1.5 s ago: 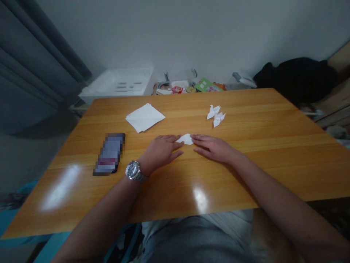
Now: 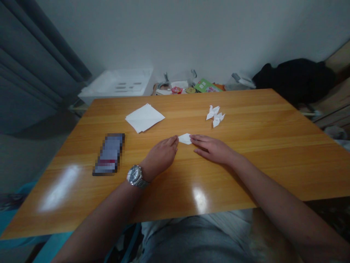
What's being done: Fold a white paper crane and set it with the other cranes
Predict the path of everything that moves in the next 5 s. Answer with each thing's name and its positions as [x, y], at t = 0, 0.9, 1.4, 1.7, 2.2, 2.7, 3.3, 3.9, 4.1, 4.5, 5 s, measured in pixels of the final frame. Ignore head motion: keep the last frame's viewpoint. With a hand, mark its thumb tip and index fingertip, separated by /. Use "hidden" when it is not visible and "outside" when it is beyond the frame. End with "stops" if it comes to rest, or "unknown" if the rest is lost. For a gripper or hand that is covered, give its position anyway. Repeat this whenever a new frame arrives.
partly folded white paper: [185, 139] [185, 138] [185, 142] [185, 144] [185, 140] [186, 143] [188, 145] stops
left hand: [175, 149]/[179, 140] [185, 152]/[185, 140] [184, 151]/[185, 139] [183, 150]/[187, 139] [185, 150]/[184, 142] [183, 147]/[186, 143] [188, 151]/[188, 146] [190, 149]/[189, 148] [189, 147]/[188, 147] [188, 144]/[187, 145] [188, 148]/[190, 147]
right hand: [196, 150]/[189, 142] [194, 151]/[187, 142] [192, 154]/[183, 148] [194, 151]/[186, 144] [194, 150]/[187, 144] [193, 149]/[188, 146] [193, 149]/[192, 149] [193, 147]/[192, 150] [193, 147]/[192, 149] [192, 144]/[193, 146] [192, 143]/[192, 145]

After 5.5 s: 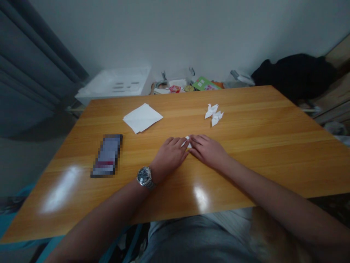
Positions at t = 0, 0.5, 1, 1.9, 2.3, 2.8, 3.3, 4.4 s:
left hand: [190, 152]/[191, 142] [183, 158]/[185, 144] [186, 156]/[189, 144] [187, 147]/[188, 145] stops
right hand: [190, 150]/[186, 143] [194, 154]/[190, 141] [197, 155]/[191, 141] [195, 145]/[191, 146] [195, 146]/[190, 146] [194, 146]/[190, 146] [193, 146]/[191, 145] [195, 138]/[192, 136]

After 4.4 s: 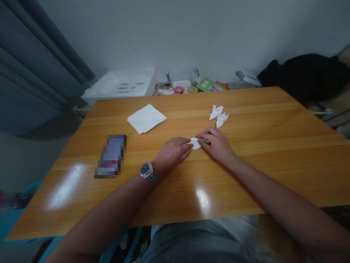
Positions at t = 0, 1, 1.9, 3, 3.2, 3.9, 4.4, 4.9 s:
left hand: [191, 151]/[193, 147] [191, 149]/[190, 147] [190, 145]/[191, 145] [189, 143]/[189, 144] [189, 144]/[189, 144] [186, 151]/[190, 147] [181, 156]/[186, 146] [187, 154]/[189, 145]
right hand: [199, 140]/[196, 137] [195, 147]/[195, 148] [195, 144]/[195, 146] [195, 148]/[192, 146] [195, 150]/[192, 146] [199, 150]/[191, 143] stops

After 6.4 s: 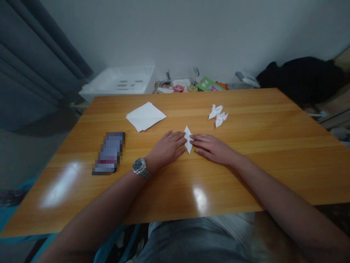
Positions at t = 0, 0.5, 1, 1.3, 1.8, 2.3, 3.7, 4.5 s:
left hand: [186, 148]/[188, 141] [187, 149]/[187, 140] [184, 146]/[189, 141] [189, 150]/[189, 145] [188, 149]/[189, 145] [189, 146]/[189, 147] [189, 148]/[190, 146] [183, 155]/[187, 147]

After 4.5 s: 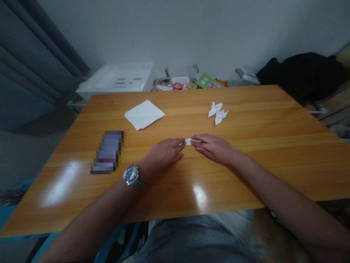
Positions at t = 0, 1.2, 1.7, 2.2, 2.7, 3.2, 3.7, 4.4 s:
left hand: [183, 154]/[186, 145] [187, 148]/[190, 143] [189, 146]/[189, 145] [188, 145]/[189, 146] [189, 143]/[190, 143] [189, 144]/[189, 144] [190, 146]/[188, 146] [185, 144]/[185, 145]
right hand: [198, 149]/[190, 144] [197, 147]/[192, 144] [195, 144]/[192, 146] stops

